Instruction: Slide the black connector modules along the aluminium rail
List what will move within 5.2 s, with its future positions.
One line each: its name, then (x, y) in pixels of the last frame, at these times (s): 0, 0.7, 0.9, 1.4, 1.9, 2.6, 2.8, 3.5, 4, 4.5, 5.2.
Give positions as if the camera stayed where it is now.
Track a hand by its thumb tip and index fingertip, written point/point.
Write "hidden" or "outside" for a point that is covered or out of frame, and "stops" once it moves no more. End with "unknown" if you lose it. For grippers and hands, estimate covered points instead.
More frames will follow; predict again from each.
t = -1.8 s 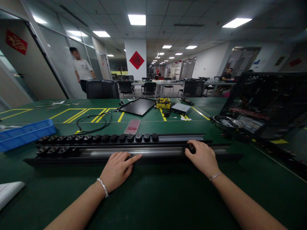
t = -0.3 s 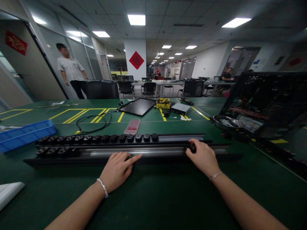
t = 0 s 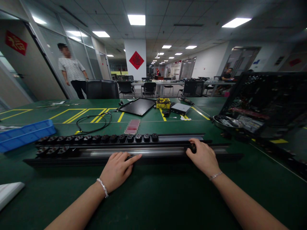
black connector module: (192, 148) (193, 148) (193, 148) (194, 148) (195, 148) (196, 147) (196, 147) (196, 147) stops
right hand: (190, 148)/(189, 141) (190, 148)/(190, 141) (191, 148)/(190, 142) (191, 148)/(193, 141) (192, 148)/(193, 141) (193, 148)/(193, 140) (193, 148)/(193, 140) (194, 148)/(194, 140) (194, 148)/(194, 139) (195, 148)/(194, 139) (196, 147)/(197, 140)

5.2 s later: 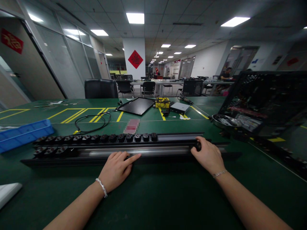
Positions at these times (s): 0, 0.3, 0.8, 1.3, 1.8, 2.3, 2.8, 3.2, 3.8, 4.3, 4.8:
black connector module: (198, 146) (198, 146) (198, 146) (200, 146) (201, 146) (202, 146) (202, 146) stops
right hand: (195, 146)/(196, 139) (195, 147)/(196, 139) (196, 147)/(196, 139) (197, 147)/(198, 141) (197, 147)/(199, 140) (198, 146)/(199, 140) (198, 146)/(199, 140) (199, 146)/(200, 140) (200, 146)/(201, 140) stops

